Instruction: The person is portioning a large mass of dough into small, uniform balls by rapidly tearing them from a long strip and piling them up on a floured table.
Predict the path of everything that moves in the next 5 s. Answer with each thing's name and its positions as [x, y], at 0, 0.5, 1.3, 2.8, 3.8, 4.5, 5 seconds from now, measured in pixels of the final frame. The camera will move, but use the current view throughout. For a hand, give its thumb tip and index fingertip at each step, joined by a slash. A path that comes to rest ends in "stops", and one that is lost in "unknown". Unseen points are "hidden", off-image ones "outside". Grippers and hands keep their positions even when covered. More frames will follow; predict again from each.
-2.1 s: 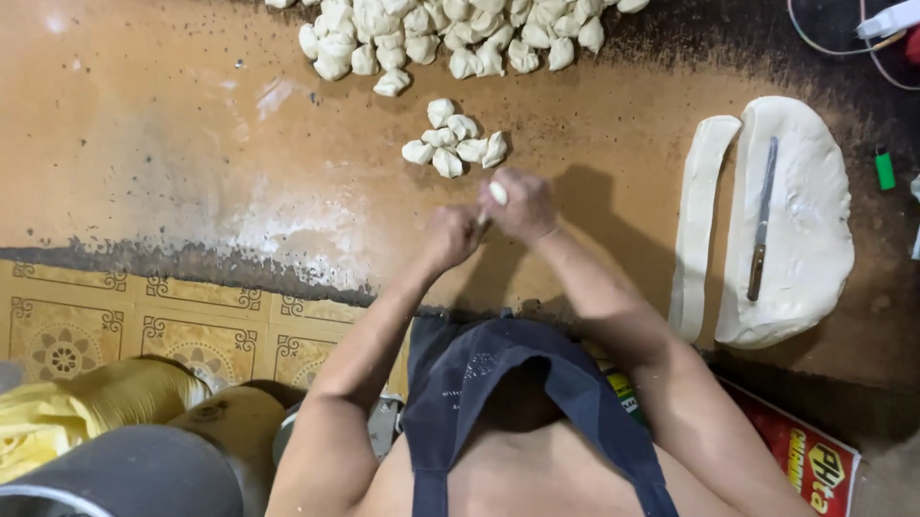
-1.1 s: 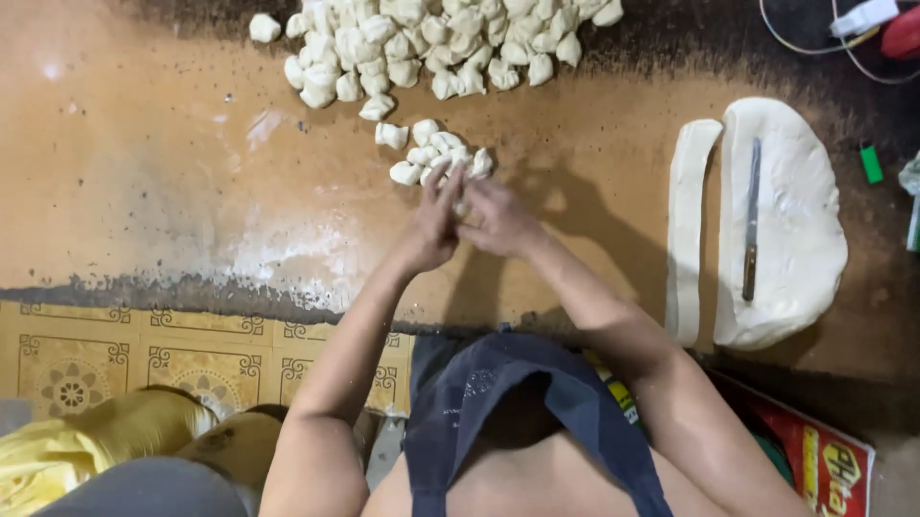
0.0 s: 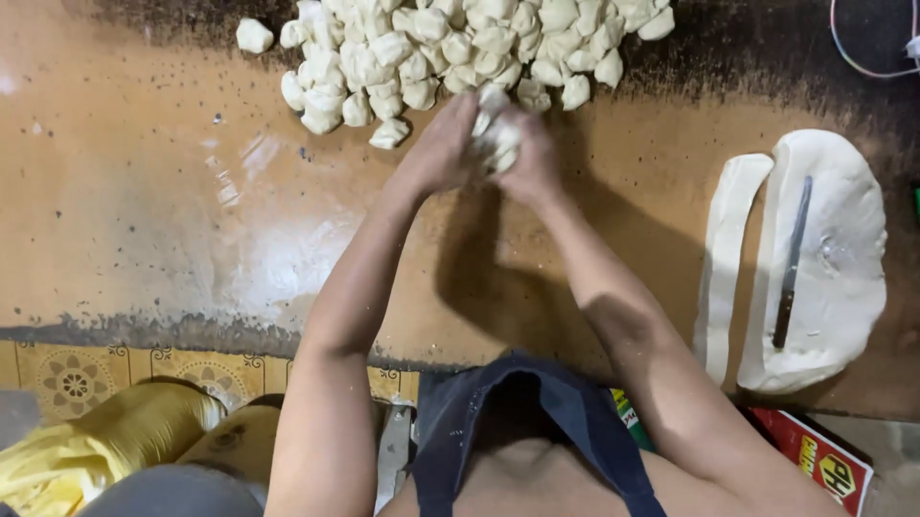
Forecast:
long dough strip: [723, 261] [723, 261] [771, 338] [453, 282] [436, 266] [427, 263] [431, 260]
small dough ball: hidden hidden hidden hidden [587, 254] [538, 217] [538, 217]
left hand: [484, 164]/[476, 107] [564, 291]/[552, 288] [700, 364]/[723, 335] [550, 307]/[558, 297] [554, 320]/[552, 285] [522, 293]/[537, 236] [539, 311]/[542, 299]
right hand: [478, 154]/[497, 95] [612, 161]/[622, 163] outside [551, 330]/[559, 302] [545, 313]/[565, 257] [529, 282]/[543, 253] [539, 263]/[558, 252]

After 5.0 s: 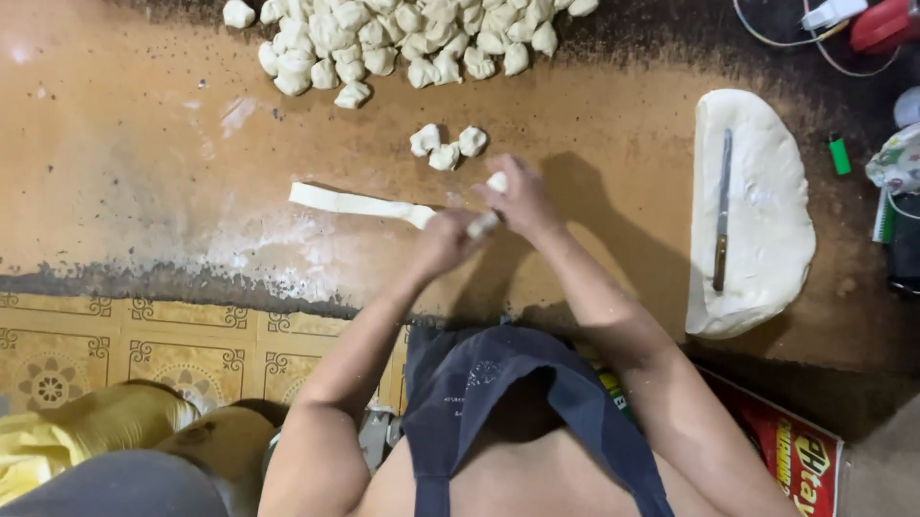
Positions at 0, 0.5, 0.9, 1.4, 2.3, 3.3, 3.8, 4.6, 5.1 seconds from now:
long dough strip: [391, 210] [392, 206] [377, 210] [370, 197] [367, 207] [424, 230] [411, 225] [462, 213] [430, 204]
left hand: [483, 238]/[486, 228] [489, 233]/[487, 218] [464, 198]/[465, 192] [456, 191]/[449, 147] [448, 213]/[440, 220] [485, 243]/[487, 243] [458, 216]/[460, 202] [469, 223]/[463, 225] [449, 211]/[451, 206]
right hand: [478, 188]/[495, 176] [476, 194]/[502, 163] [447, 188]/[454, 171] [444, 200]/[445, 193] [423, 192]/[435, 184] [481, 191]/[497, 183] [446, 201]/[450, 187] [441, 214]/[457, 197] [428, 190]/[431, 163]

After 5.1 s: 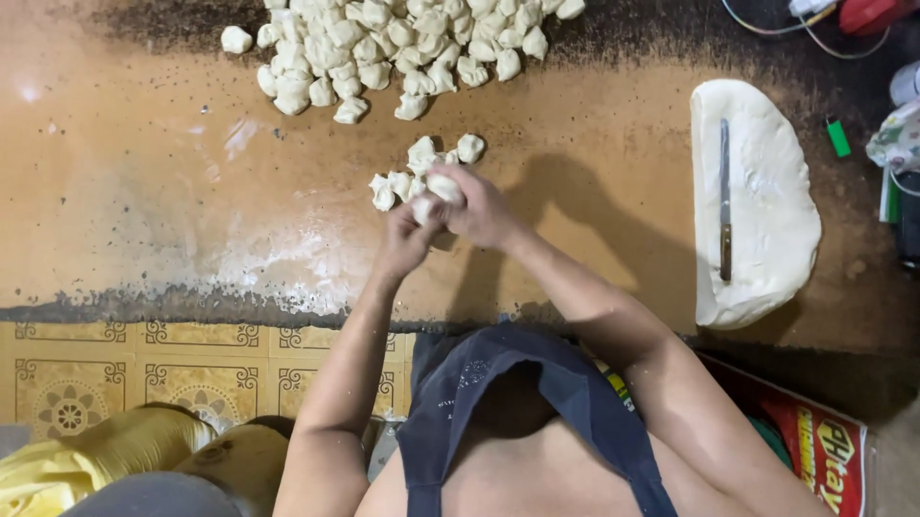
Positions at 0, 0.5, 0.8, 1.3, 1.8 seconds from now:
long dough strip: [428, 210] [444, 209] [452, 200] [458, 209] [472, 217]
left hand: [448, 215]/[449, 211] [434, 213]/[420, 152] [468, 204]/[467, 186] [480, 231]/[468, 203] [493, 228]/[484, 238]
right hand: [425, 196]/[427, 170] [430, 212]/[416, 174] [437, 204]/[436, 185] [461, 202]/[475, 151] [464, 191]/[477, 189]

